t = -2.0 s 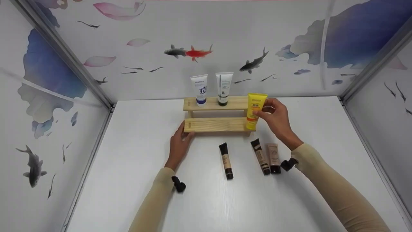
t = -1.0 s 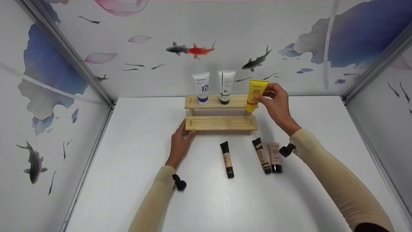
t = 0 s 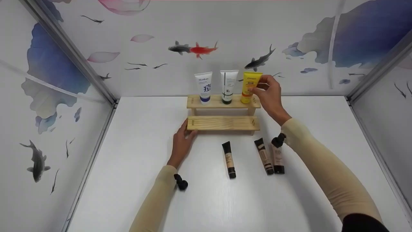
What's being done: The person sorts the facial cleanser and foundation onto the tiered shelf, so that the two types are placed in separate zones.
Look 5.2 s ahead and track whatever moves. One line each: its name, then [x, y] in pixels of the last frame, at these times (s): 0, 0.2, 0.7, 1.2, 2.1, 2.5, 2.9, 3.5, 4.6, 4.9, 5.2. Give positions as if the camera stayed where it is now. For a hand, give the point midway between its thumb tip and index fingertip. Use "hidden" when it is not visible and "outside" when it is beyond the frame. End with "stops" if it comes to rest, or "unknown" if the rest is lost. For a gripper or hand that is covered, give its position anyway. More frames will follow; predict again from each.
right hand: [254, 84] [254, 84] [255, 84] [255, 86] [258, 106] [254, 116] [253, 122] [249, 137] [238, 154] [235, 154] [233, 153]

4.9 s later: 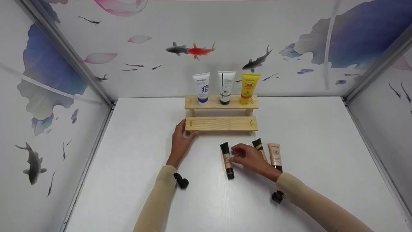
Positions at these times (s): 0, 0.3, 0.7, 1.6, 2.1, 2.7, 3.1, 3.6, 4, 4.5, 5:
slim beige foundation tube with black ends: [227, 160] [227, 160] [228, 161] [229, 157] [230, 149] [233, 138] [236, 132] [228, 125] [220, 122] [212, 119] [203, 116]
right hand: [233, 155] [231, 154] [229, 153] [230, 151] [232, 143] [236, 134] [238, 129] [231, 122] [222, 119] [215, 116] [205, 114]

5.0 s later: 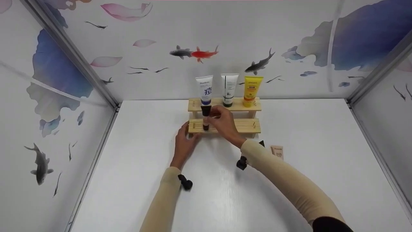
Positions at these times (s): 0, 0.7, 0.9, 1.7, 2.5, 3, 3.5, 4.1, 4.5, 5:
slim beige foundation tube with black ends: [206, 119] [197, 116] [196, 115] [195, 115] [201, 117] stops
right hand: [208, 116] [200, 114] [198, 113] [197, 113] [203, 115] [205, 117] [219, 118] [237, 120] [248, 124] [264, 129]

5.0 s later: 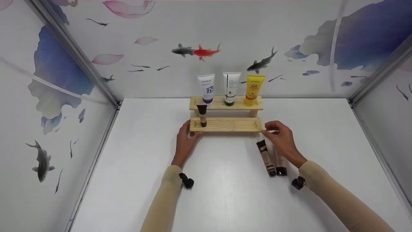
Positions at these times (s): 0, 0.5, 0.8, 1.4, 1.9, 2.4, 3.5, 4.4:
pink BB cream tube with black cap: [280, 161] [280, 161] [280, 161] [280, 161] [280, 161] [282, 160] [284, 158] [291, 138]
right hand: [265, 129] [276, 136] [280, 141] [284, 150] [284, 152] [283, 153] [284, 151] [287, 134]

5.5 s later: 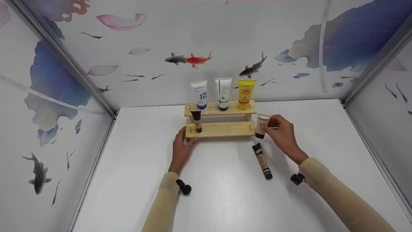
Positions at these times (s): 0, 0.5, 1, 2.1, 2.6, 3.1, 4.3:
pink BB cream tube with black cap: [262, 126] [254, 125] [244, 124] [228, 125] [223, 124] [218, 122] [216, 123]
right hand: [266, 124] [258, 123] [248, 122] [231, 122] [226, 121] [222, 120] [220, 121]

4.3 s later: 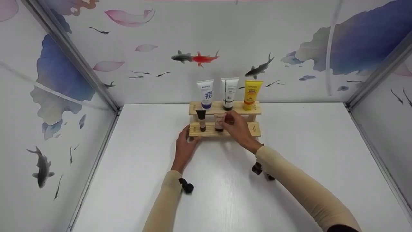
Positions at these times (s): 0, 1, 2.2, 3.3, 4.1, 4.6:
right hand: [225, 120] [240, 127] [261, 137] [267, 153] [267, 157] [266, 157]

